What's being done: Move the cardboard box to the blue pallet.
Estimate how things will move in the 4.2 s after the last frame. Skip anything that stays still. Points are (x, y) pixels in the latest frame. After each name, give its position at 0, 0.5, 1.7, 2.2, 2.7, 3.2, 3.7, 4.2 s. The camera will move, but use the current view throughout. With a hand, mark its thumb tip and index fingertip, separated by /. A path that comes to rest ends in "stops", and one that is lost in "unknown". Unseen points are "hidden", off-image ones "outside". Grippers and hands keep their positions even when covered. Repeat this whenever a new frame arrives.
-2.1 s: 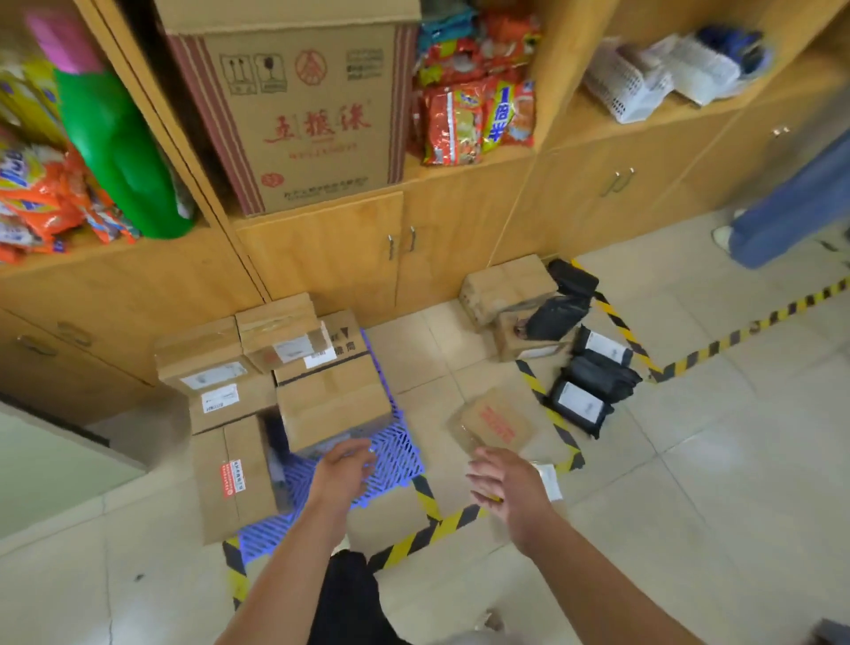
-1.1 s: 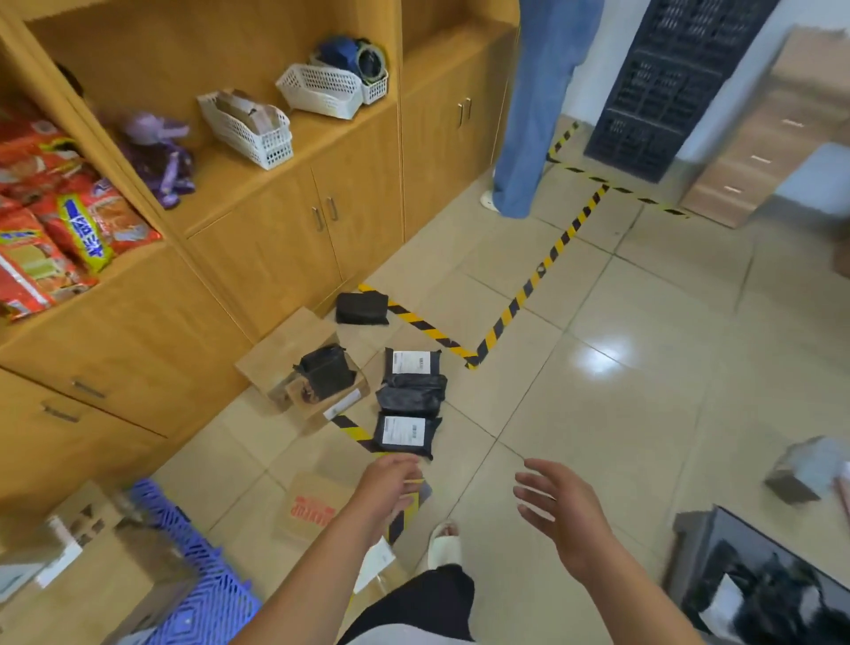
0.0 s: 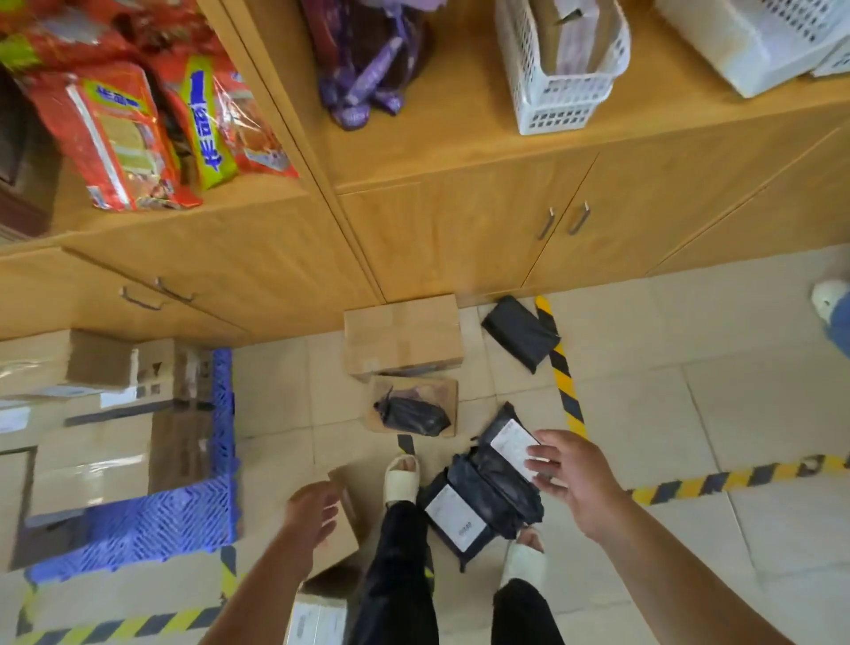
large plain cardboard box: (402, 336) (404, 333) (407, 396) outside outside outside outside outside
left hand: (331, 490)/(337, 487) (362, 361)/(344, 365) (268, 490)/(252, 441) outside outside outside outside outside
right hand: (541, 436)/(533, 439) (450, 350)/(460, 357) (521, 364)/(527, 322) (526, 592)/(510, 508) outside outside outside outside

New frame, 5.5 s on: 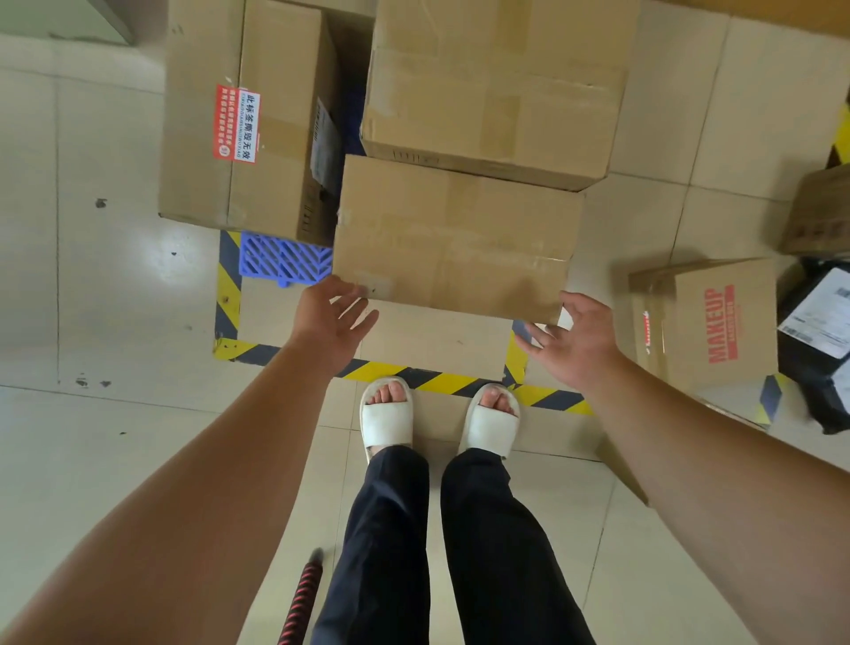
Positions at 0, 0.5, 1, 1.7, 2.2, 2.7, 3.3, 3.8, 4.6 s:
small taped MAKEUP box with white label: (702, 453) (702, 453) (702, 453) (702, 453) (702, 453) (702, 453) (704, 464) outside hidden
left hand: (355, 292)/(356, 284) (354, 425)/(367, 423) outside unknown
right hand: (551, 297)/(547, 292) (623, 365)/(605, 361) outside unknown

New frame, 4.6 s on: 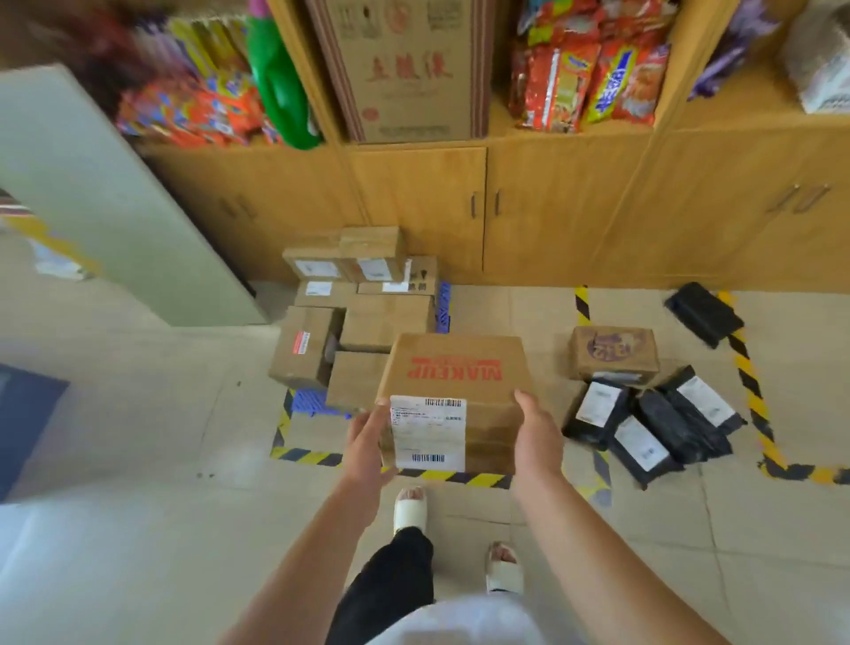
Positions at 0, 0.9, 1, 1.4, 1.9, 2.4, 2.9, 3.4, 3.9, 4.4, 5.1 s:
small taped MAKEUP box with white label: (454, 404) (183, 378) (183, 363) (163, 293) (210, 267) (253, 290) (303, 271) stops
left hand: (387, 404)/(394, 416) (104, 381)/(124, 389) (105, 360)/(121, 369) (91, 283)/(103, 282) (167, 235)/(176, 244) (227, 266)/(234, 269) (271, 274)/(278, 269) (269, 272)/(275, 267) (265, 271)/(268, 268) (222, 261)/(221, 256) (318, 365)/(327, 369)
right hand: (519, 388)/(514, 396) (192, 332)/(218, 353) (194, 317)/(222, 341) (177, 250)/(206, 285) (227, 236)/(235, 264) (259, 281)/(261, 290) (304, 269)/(318, 268) (308, 273)/(320, 269) (312, 276)/(331, 275) (251, 277)/(264, 271) (340, 447)/(346, 444)

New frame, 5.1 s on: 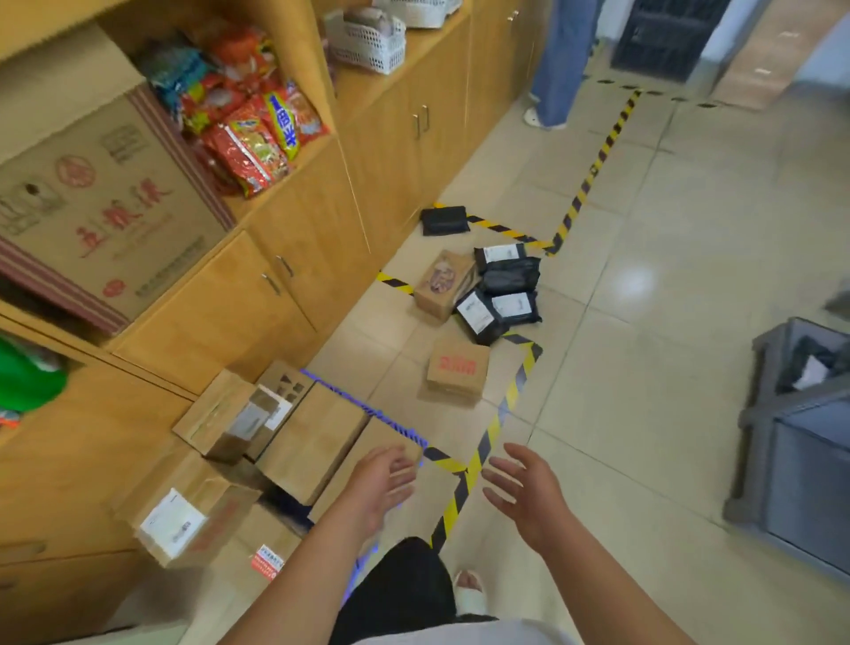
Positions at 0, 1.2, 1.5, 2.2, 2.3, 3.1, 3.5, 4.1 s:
cardboard box with purple print: (444, 281) (444, 281) (444, 281) (443, 282) (444, 276) (494, 243) (507, 324) (450, 461)
left hand: (401, 455)/(406, 451) (477, 246)/(480, 248) (477, 262)/(477, 263) (446, 288)/(443, 294) (443, 283)/(441, 287) (524, 228)/(506, 237) (572, 340)/(558, 342) (496, 518)/(463, 585)
right hand: (506, 451)/(498, 452) (552, 181)/(550, 187) (522, 212)/(521, 219) (464, 260)/(464, 262) (465, 250)/(464, 251) (503, 158)/(492, 163) (523, 230)/(486, 227) (445, 386)/(407, 382)

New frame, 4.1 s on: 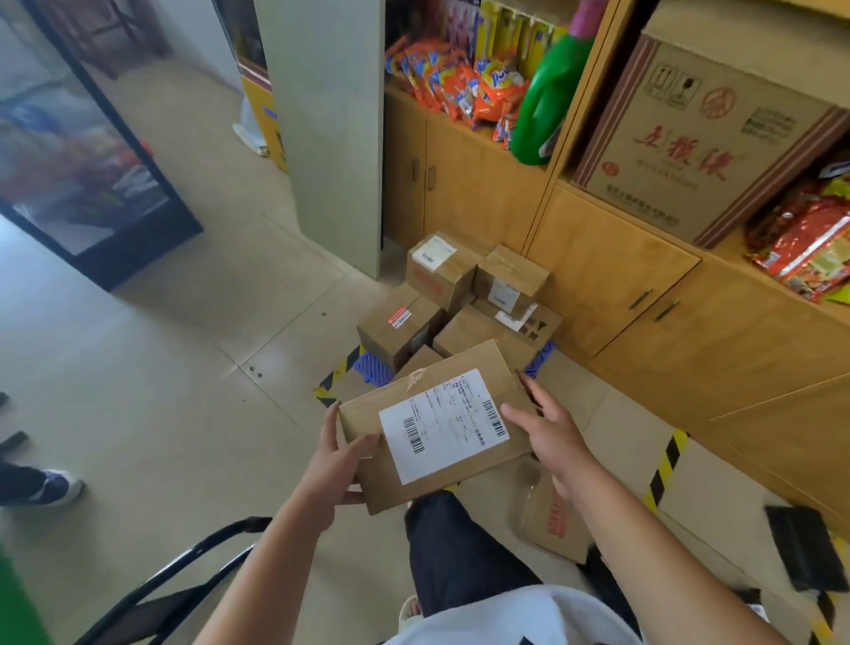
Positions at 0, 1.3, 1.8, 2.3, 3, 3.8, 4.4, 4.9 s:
cardboard box with purple print: (438, 426) (399, 294) (406, 303) stops
left hand: (380, 435)/(341, 403) (375, 293)/(357, 291) (380, 301)/(366, 303) (375, 306)/(369, 309) (371, 258)/(374, 261) (455, 372)/(459, 378) (605, 547)/(605, 558) (672, 502)/(675, 509)
right hand: (503, 403)/(509, 369) (415, 276)/(427, 261) (399, 295)/(409, 288) (406, 300)/(414, 291) (412, 296)/(418, 298) (496, 421)/(496, 414) outside outside

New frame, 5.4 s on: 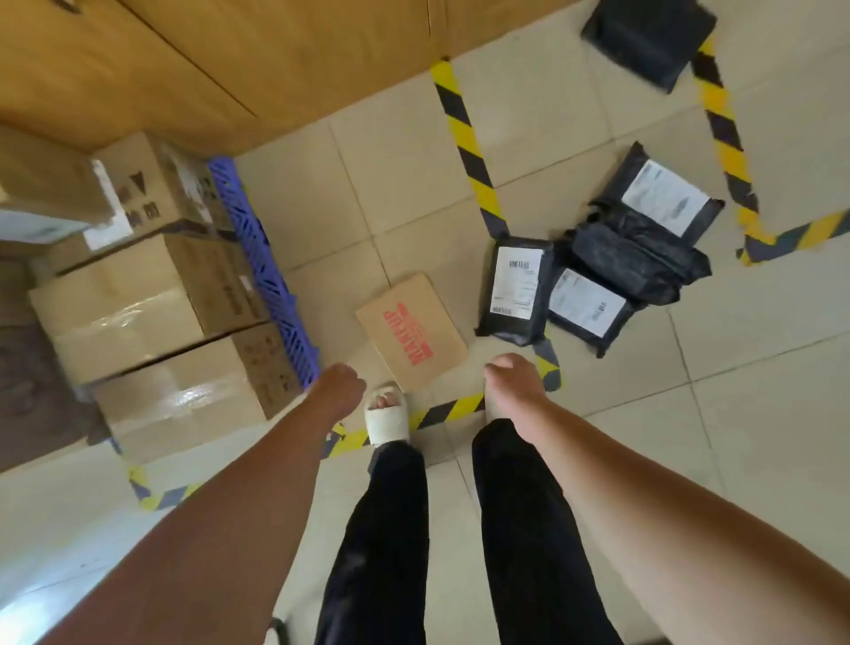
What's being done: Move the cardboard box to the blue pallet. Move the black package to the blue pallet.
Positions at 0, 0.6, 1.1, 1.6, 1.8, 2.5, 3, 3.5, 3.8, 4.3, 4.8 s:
MAKEUP box with red sticker: (410, 331) (416, 334) (356, 381) outside hidden outside outside outside outside outside outside
left hand: (358, 382)/(353, 378) (404, 310)/(390, 298) (267, 428)/(281, 387) unknown
right hand: (489, 371)/(484, 379) (462, 334)/(450, 351) (432, 380)/(439, 387) unknown

